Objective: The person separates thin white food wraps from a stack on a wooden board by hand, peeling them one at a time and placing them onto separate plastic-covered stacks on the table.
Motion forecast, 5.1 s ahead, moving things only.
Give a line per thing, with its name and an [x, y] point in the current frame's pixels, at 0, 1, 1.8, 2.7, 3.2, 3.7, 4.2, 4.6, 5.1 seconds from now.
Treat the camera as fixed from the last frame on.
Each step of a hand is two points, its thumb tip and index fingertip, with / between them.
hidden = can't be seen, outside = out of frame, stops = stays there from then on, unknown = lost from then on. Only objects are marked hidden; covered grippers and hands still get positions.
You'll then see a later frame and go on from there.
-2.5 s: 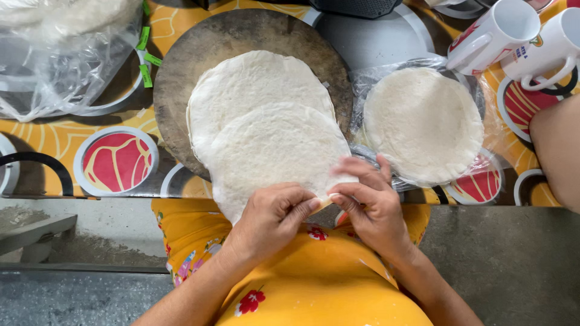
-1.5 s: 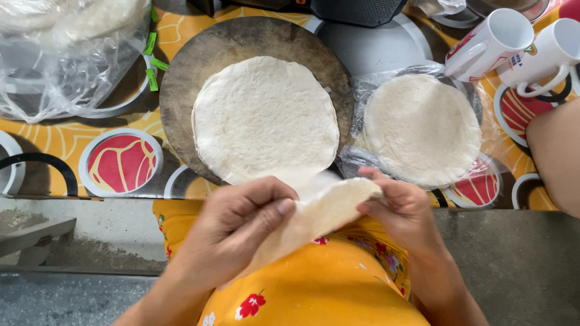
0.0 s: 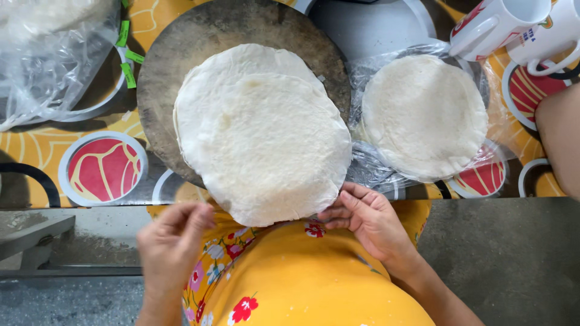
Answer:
thin white round wrap: [274, 149] [285, 147] [284, 150] [279, 157] [289, 149] [284, 140] stops
left hand: [207, 210]/[207, 205] [226, 205]/[235, 203] [230, 210]/[237, 209] [225, 194]/[229, 194] [310, 212]/[308, 192] [276, 231]/[275, 224] [283, 233]/[282, 232] [277, 225]/[275, 211] [297, 224]/[297, 209]
right hand: [346, 195]/[332, 190] [356, 186]/[343, 182] [358, 186]/[348, 183] [345, 199]/[331, 193] [363, 190]/[323, 191] [327, 207]/[314, 201] [309, 215]/[301, 213] stops

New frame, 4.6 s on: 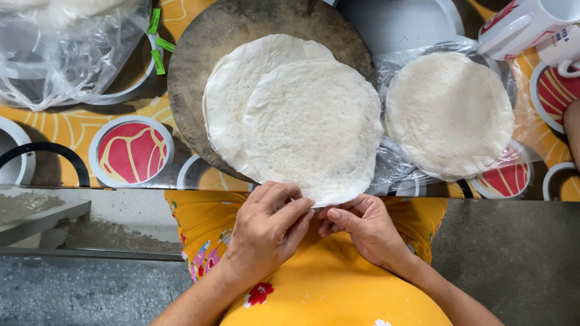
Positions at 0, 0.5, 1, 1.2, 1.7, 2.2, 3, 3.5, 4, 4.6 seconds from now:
thin white round wrap: [313, 132] [314, 131] [316, 130] [315, 129] [317, 129] [321, 126] [326, 124] stops
left hand: [307, 217]/[307, 202] [327, 216]/[329, 201] [330, 208]/[323, 204] [326, 206]/[322, 200] [333, 207]/[331, 199] [331, 204]/[331, 195] [334, 206]/[333, 197] [332, 183]/[329, 177] [337, 182]/[331, 176] [331, 173]/[327, 171]
right hand: [335, 212]/[326, 206] [336, 208]/[327, 206] [339, 205]/[330, 206] [339, 204]/[331, 204] [341, 204]/[333, 202] [341, 199]/[335, 198] [342, 197]/[336, 193] [340, 196]/[335, 200] [340, 187]/[335, 191] [342, 186]/[337, 186]

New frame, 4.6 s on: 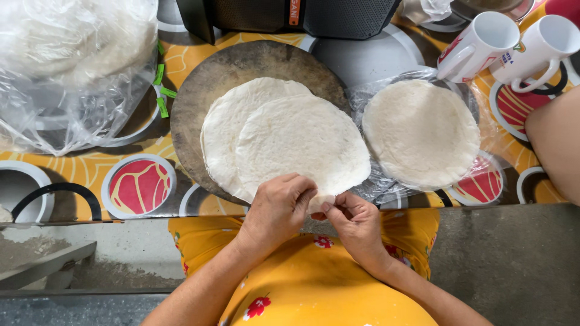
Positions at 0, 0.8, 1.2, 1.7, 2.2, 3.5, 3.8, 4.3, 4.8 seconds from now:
thin white round wrap: [304, 149] [308, 154] [310, 153] [311, 153] [311, 153] [309, 153] [291, 159] [277, 163] [272, 166]
left hand: [312, 194]/[309, 192] [320, 201]/[316, 199] [332, 202]/[325, 203] [329, 193]/[322, 197] [330, 197]/[323, 198] [329, 213]/[333, 196] [293, 240]/[282, 230] [247, 213]/[248, 222] [241, 208]/[238, 216]
right hand: [327, 206]/[323, 207] [334, 200]/[336, 193] [340, 201]/[338, 200] [345, 196]/[344, 201] [346, 196]/[338, 196] [338, 205]/[362, 181] [308, 203]/[312, 198] [259, 207]/[257, 203] [252, 213]/[246, 195]

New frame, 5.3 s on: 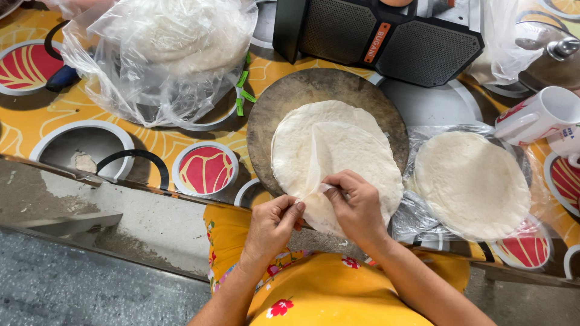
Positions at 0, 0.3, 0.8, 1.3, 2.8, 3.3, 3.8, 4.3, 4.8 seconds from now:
thin white round wrap: [349, 177] [345, 179] [344, 179] [342, 180] [341, 189] [341, 197] [342, 200] [337, 200] [337, 194]
left hand: [304, 204]/[304, 205] [301, 193]/[298, 191] [297, 194]/[295, 193] [299, 192]/[292, 192] [297, 190]/[300, 189] [289, 188]/[291, 184] [296, 186]/[298, 182] [299, 183]/[298, 176] [301, 182]/[296, 168]
right hand: [325, 188]/[322, 183] [314, 197]/[313, 192] [309, 193]/[306, 185] [310, 186]/[309, 182] [302, 192]/[308, 166] [320, 168]/[322, 166] [307, 181]/[314, 174] [302, 181]/[313, 166] [320, 171]/[315, 167]

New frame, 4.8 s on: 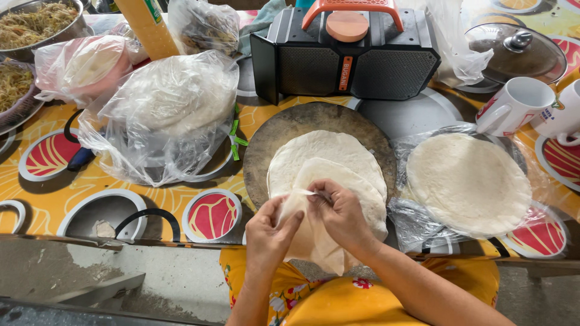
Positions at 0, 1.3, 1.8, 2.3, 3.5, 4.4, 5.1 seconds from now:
thin white round wrap: [331, 216] [328, 214] [335, 219] [349, 204] [343, 197] [337, 196] [342, 192]
left hand: [296, 210]/[289, 198] [294, 202]/[295, 197] [308, 183]/[308, 186] [311, 182]/[299, 163] [319, 163]/[315, 163] [314, 161]/[318, 164] [312, 168]/[312, 175]
right hand: [311, 197]/[306, 194] [341, 176]/[339, 170] [331, 177]/[336, 178] [363, 162]/[358, 161] [361, 154]/[364, 151] [354, 135]/[358, 141] [362, 124]/[368, 124]

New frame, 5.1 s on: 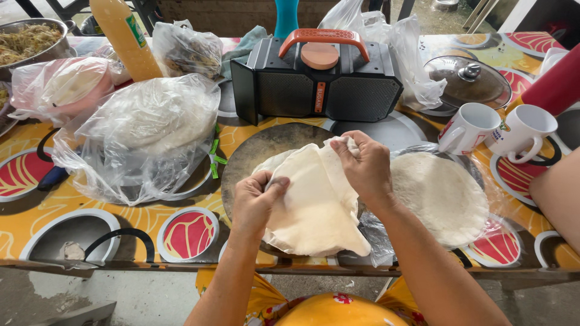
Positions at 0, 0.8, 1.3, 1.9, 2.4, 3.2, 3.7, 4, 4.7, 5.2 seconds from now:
thin white round wrap: [315, 201] [313, 206] [313, 211] [310, 204] [311, 213] [312, 205] [315, 201] [337, 182] [375, 192] [407, 191]
thin white round wrap: hidden hidden hidden hidden hidden hidden [289, 211] [282, 199] [295, 194] [295, 194]
left hand: [288, 178]/[288, 185] [295, 186]/[296, 178] [300, 187]/[302, 188] [279, 177]/[286, 176] [301, 184]/[305, 187] [291, 183]/[295, 188] [279, 175]/[285, 182] [254, 164]/[260, 165] [293, 140]/[253, 119] [375, 177]/[373, 166]
right hand: [333, 138]/[339, 139] [327, 154]/[327, 152] [323, 146]/[330, 144] [319, 155]/[328, 148] [310, 160]/[314, 156] [315, 141]/[319, 140] [320, 155]/[319, 159] [347, 142]/[346, 144] [390, 153]/[382, 153] [443, 165]/[439, 154]

